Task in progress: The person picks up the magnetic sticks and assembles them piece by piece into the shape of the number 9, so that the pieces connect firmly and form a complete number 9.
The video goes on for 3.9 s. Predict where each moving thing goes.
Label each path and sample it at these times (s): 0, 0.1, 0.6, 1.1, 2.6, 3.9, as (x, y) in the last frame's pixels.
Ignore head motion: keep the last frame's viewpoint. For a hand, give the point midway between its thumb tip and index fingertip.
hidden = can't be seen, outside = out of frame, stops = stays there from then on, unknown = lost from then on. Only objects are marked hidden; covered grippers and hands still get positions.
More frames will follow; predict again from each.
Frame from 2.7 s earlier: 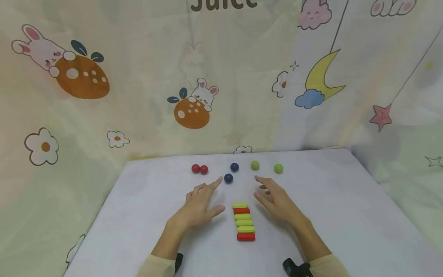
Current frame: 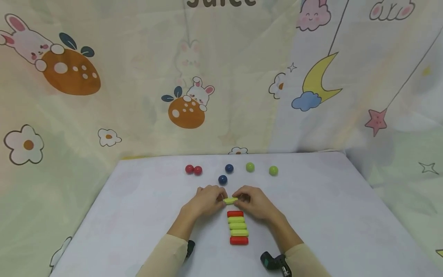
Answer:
dark blue magnetic ball: (229, 168) (229, 168) (229, 168) (229, 168) (230, 171) (243, 190)
right hand: (235, 202) (234, 201) (231, 198) (232, 191) (232, 175) (244, 194)

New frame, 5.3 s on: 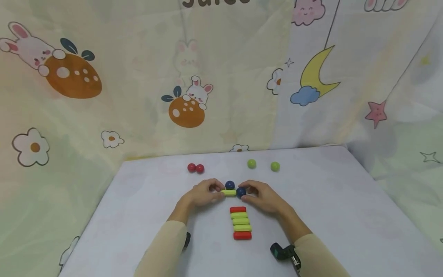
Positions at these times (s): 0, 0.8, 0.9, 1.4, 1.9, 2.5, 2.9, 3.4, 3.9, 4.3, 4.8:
red magnetic ball: (200, 168) (201, 170) (202, 170) (202, 171) (200, 175) (202, 180) (206, 187) (214, 192) (217, 194) stops
left hand: (225, 194) (208, 175) (206, 173) (206, 173) (201, 176) (206, 182) (210, 189) (217, 196) (220, 197) stops

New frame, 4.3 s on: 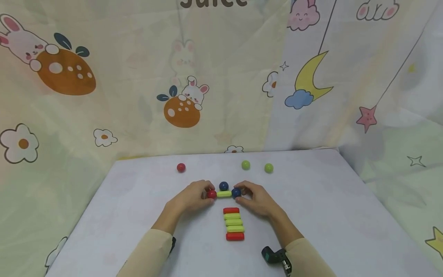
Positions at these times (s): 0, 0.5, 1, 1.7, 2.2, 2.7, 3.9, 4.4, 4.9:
red magnetic stick: (231, 210) (231, 210) (231, 210) (231, 210) (233, 210) (231, 211) (213, 204) (204, 208) (202, 208)
left hand: (215, 198) (216, 197) (222, 199) (232, 209) (234, 212) (231, 214) (217, 207) (207, 211) (204, 210)

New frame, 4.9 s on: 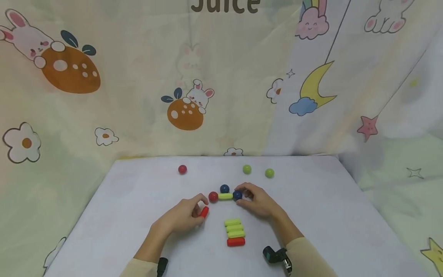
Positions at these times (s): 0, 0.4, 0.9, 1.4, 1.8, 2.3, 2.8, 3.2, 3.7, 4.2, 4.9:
red magnetic stick: (204, 212) (202, 212) (209, 209) (211, 207) (211, 207) (211, 208) stops
left hand: (206, 213) (202, 210) (209, 208) (210, 209) (212, 211) (213, 213) (215, 214) (203, 200) (186, 181) (187, 177) (189, 174)

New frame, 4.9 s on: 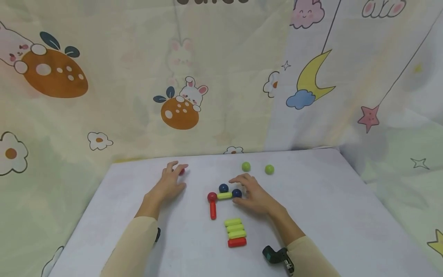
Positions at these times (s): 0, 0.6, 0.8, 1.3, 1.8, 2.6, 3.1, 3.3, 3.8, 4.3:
red magnetic ball: (181, 171) (180, 175) (180, 177) (180, 185) (184, 194) (197, 213) (204, 221) (207, 223) (210, 222) (212, 222)
left hand: (186, 175) (183, 176) (184, 178) (183, 185) (188, 195) (200, 212) (206, 224) (208, 225) (212, 224) (214, 224)
right hand: (233, 193) (217, 200) (216, 202) (213, 204) (212, 205) (212, 200) stops

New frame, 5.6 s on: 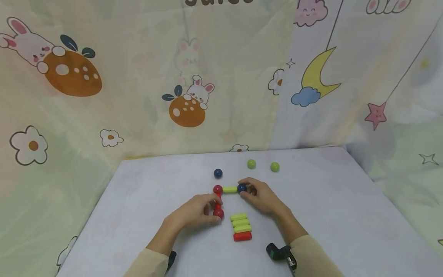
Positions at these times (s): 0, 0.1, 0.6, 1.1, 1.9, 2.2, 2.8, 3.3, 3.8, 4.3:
yellow-green magnetic stick: (239, 217) (239, 217) (239, 217) (239, 217) (238, 216) (239, 215) (240, 207) (233, 208) stops
right hand: (241, 190) (241, 190) (241, 187) (242, 184) (238, 212) (241, 213) (241, 210) (235, 211) stops

